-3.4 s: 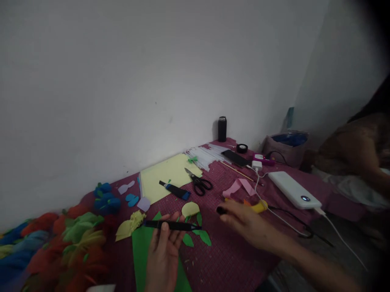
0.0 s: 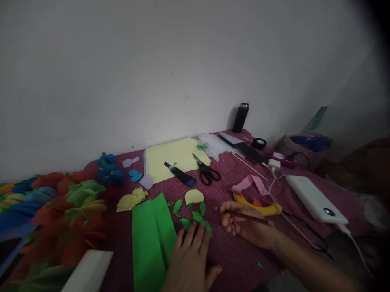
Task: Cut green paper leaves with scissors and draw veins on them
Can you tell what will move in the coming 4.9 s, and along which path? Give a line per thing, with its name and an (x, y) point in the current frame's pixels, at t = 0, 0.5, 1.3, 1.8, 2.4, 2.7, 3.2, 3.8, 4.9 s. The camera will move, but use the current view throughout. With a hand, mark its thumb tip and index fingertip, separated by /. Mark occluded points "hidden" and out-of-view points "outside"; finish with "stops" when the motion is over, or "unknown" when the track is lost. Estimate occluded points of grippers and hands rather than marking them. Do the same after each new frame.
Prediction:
red pencil: (244, 216) (231, 202) (245, 223) (228, 270) (224, 270) (221, 252) (248, 224) (230, 214) (231, 215)
right hand: (229, 215)/(221, 214) (216, 207)/(211, 211) (230, 228)/(229, 235) (226, 290)/(222, 280) (230, 280)/(223, 280) (230, 277)/(217, 270) (229, 223)/(223, 224) (213, 219)/(214, 221) (214, 220)/(214, 223)

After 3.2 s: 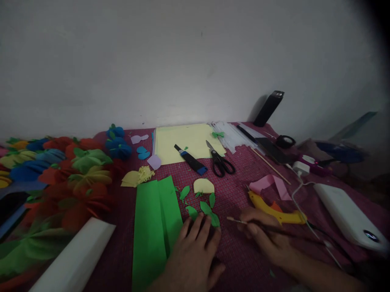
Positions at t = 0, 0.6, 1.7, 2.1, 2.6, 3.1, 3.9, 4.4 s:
red pencil: (274, 230) (247, 213) (248, 214) (253, 211) (251, 216) (250, 217) (252, 220) (252, 222)
right hand: (248, 224)/(240, 222) (225, 213)/(225, 216) (226, 215)/(226, 219) (229, 213)/(229, 217) (228, 217)/(228, 221) (228, 219)/(228, 224) (229, 220)/(227, 222) (228, 223)/(227, 228)

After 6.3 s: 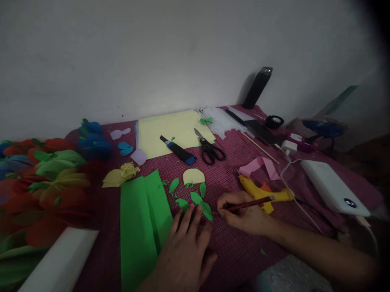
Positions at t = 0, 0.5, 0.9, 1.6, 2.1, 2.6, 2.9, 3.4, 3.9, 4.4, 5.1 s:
red pencil: (245, 205) (245, 205) (246, 202) (244, 202) (245, 196) (238, 198) stops
left hand: (216, 256)/(211, 225) (212, 254)/(214, 224) (217, 256)/(214, 224) (207, 253)/(213, 224) (208, 252)/(209, 218) (209, 254)/(209, 218) (209, 253)/(210, 218) (208, 252)/(209, 217) (209, 254)/(210, 217) (211, 253)/(210, 218) (207, 253)/(212, 221)
right hand: (223, 211)/(221, 216) (222, 212)/(222, 216) (221, 206)/(221, 212) (220, 206)/(220, 210) (220, 195)/(217, 196) (215, 202)/(215, 206) (214, 204)/(213, 207) (216, 205)/(215, 209) (216, 205)/(215, 209) (217, 204)/(217, 208) (217, 206)/(217, 213)

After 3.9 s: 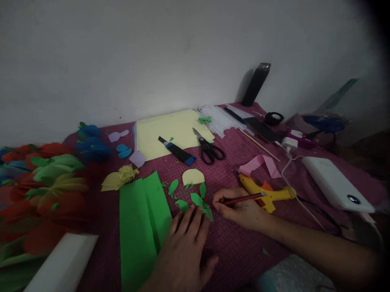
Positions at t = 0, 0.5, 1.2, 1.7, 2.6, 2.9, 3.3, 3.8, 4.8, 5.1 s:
red pencil: (239, 200) (240, 199) (239, 201) (242, 199) (255, 194) (251, 202) (239, 202) (245, 206) (244, 217) (237, 212)
left hand: (211, 256)/(210, 218) (212, 255)/(210, 219) (209, 255)/(213, 223) (209, 255)/(214, 224) (208, 253)/(214, 223) (212, 255)/(216, 237) (213, 266)/(210, 272) (205, 249)/(214, 233) (203, 247)/(212, 226) (206, 249)/(211, 225)
right hand: (216, 205)/(215, 210) (218, 204)/(218, 209) (218, 207)/(217, 214) (221, 206)/(221, 212) (229, 194)/(228, 199) (227, 190)/(220, 188) (220, 199)/(216, 198) (225, 208)/(219, 209) (222, 207)/(216, 208) (215, 209)/(211, 205)

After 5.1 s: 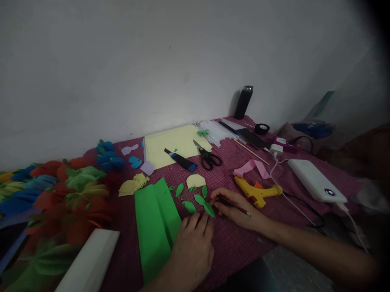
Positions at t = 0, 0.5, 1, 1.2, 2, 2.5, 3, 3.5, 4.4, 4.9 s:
red pencil: (233, 205) (229, 208) (237, 205) (229, 222) (241, 242) (239, 192) (231, 191) stops
green paper leaf: (209, 209) (208, 209) (214, 201) (214, 202) (211, 213) stops
left hand: (210, 240)/(214, 220) (212, 240)/(214, 221) (215, 241)/(215, 224) (216, 242)/(217, 227) (203, 234)/(208, 222) (215, 236)/(215, 217) (220, 245)/(215, 219) (218, 258)/(216, 223) (219, 262)/(216, 225) (219, 263)/(217, 224)
right hand: (215, 205)/(212, 202) (213, 211)/(212, 204) (218, 202)/(218, 197) (223, 207)/(215, 206) (226, 226)/(222, 229) (224, 195)/(218, 201) (215, 199)/(215, 200) (216, 201)/(215, 205) (215, 203)/(216, 207) (216, 204)/(219, 208)

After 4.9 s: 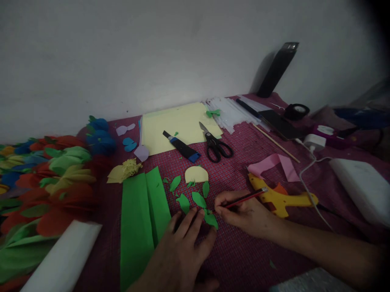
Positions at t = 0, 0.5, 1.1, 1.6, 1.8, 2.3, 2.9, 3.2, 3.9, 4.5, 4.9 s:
red pencil: (239, 201) (240, 199) (239, 200) (242, 192) (249, 200) (244, 205) (243, 206) (243, 206) (249, 202) (243, 205) (246, 200)
right hand: (218, 211)/(220, 217) (218, 209)/(219, 214) (219, 212)/(220, 218) (221, 205)/(222, 208) (221, 203)/(222, 206) (218, 211)/(218, 214) (217, 214)/(217, 216) (217, 213)/(217, 217) (220, 208)/(220, 210) (218, 213)/(218, 218) (220, 209)/(219, 211)

